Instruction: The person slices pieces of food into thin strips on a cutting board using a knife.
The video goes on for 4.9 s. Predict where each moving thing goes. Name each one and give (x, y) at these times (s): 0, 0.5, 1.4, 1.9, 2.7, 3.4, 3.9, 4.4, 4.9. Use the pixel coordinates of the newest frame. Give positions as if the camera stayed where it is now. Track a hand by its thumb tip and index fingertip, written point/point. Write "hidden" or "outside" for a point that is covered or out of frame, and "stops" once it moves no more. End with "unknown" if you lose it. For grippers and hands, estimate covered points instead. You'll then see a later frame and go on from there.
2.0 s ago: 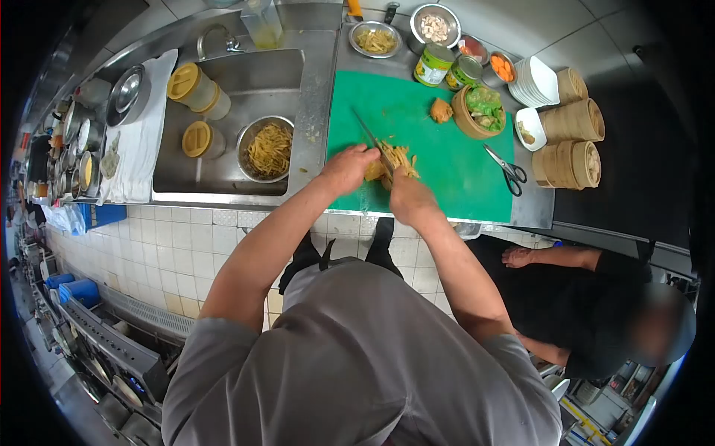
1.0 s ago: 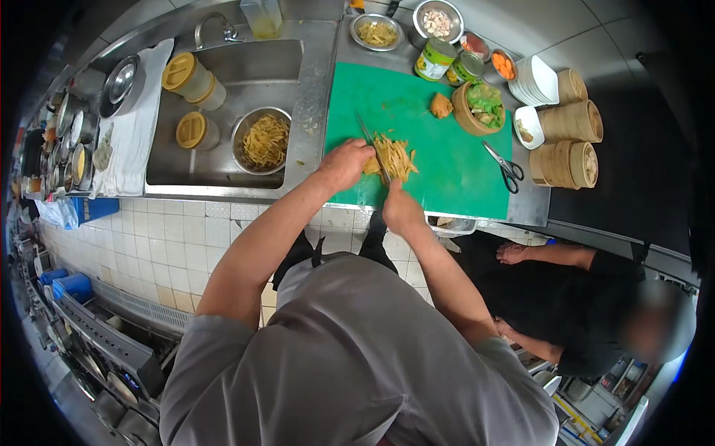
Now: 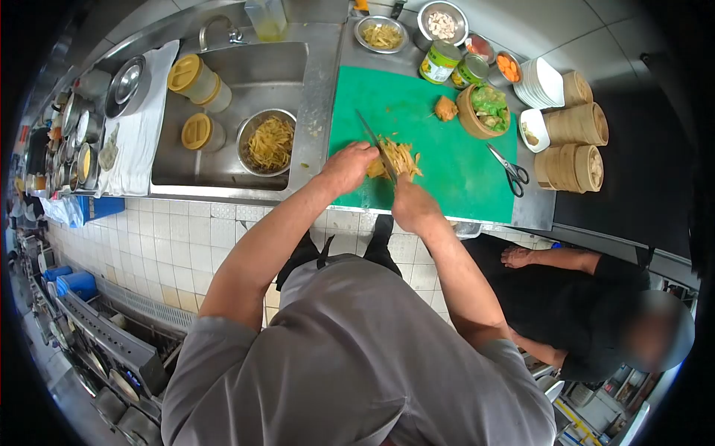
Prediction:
large kitchen knife: (383, 155) (378, 154) (368, 142) (370, 149) (370, 155) (363, 152) (358, 147) (356, 148) (349, 140)
yellow-brown food chunk: (377, 167) (374, 168) (371, 168) (363, 165) (365, 167) (360, 168) (357, 168) (356, 165) hidden
left hand: (362, 162)/(372, 155) (361, 163)/(370, 157) (363, 163)/(366, 160) (354, 156)/(358, 151) (357, 162)/(360, 158) (354, 161)/(357, 160) (351, 162)/(354, 162) (348, 162)/(349, 162) (346, 163)/(347, 163)
right hand: (404, 196)/(405, 185) (395, 196)/(396, 186) (386, 184)/(389, 174) (385, 183)/(388, 175) (386, 196)/(388, 186) (379, 192)/(382, 183) (373, 185)/(375, 177) (370, 186)/(372, 175) (363, 178)/(367, 168)

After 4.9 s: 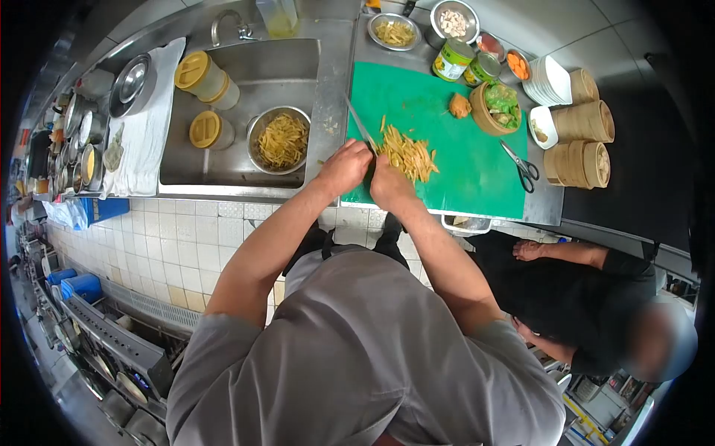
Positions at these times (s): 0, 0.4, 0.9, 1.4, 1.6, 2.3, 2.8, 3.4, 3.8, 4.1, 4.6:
large kitchen knife: (368, 137) (368, 142) (378, 165) (386, 166) (392, 163) (404, 151) (414, 143) (384, 157) (376, 153) (409, 155) (428, 151)
left hand: (365, 160)/(366, 160) (369, 158)/(369, 157) (390, 154)/(393, 151) (399, 154)/(403, 151) (401, 142)/(404, 137) (393, 131)/(390, 129) (388, 147)/(386, 150) (372, 161)/(373, 158) (372, 162)/(374, 159) (377, 159)/(381, 155) (385, 149)/(383, 139)
right hand: (382, 174)/(385, 165) (381, 184)/(384, 173) (390, 189)/(391, 181) (396, 188)/(396, 178) (403, 188)/(402, 179) (416, 186)/(417, 179) (423, 182)/(426, 175) (403, 192)/(403, 183) (392, 185)/(393, 178) (424, 180)/(427, 174) (442, 189)/(445, 183)

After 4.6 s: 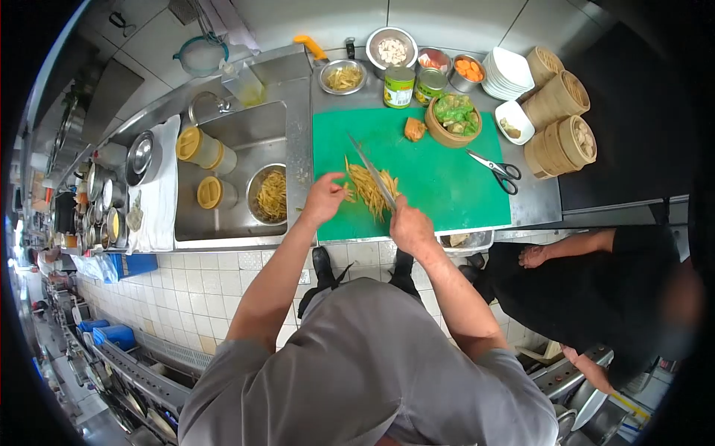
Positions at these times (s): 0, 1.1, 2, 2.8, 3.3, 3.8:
large kitchen knife: (378, 181) (342, 196) (375, 192) (445, 220) (403, 217) (378, 222)
left hand: (344, 187)/(342, 179) (339, 203)/(338, 201) (351, 201)/(347, 200) (351, 189)/(333, 166) (404, 190)/(392, 165) (379, 186)/(374, 172)
right hand: (399, 213)/(402, 207) (363, 226)/(365, 219) (390, 214)/(395, 208) (466, 249)/(464, 242) (409, 236)/(407, 238) (379, 237)/(383, 239)

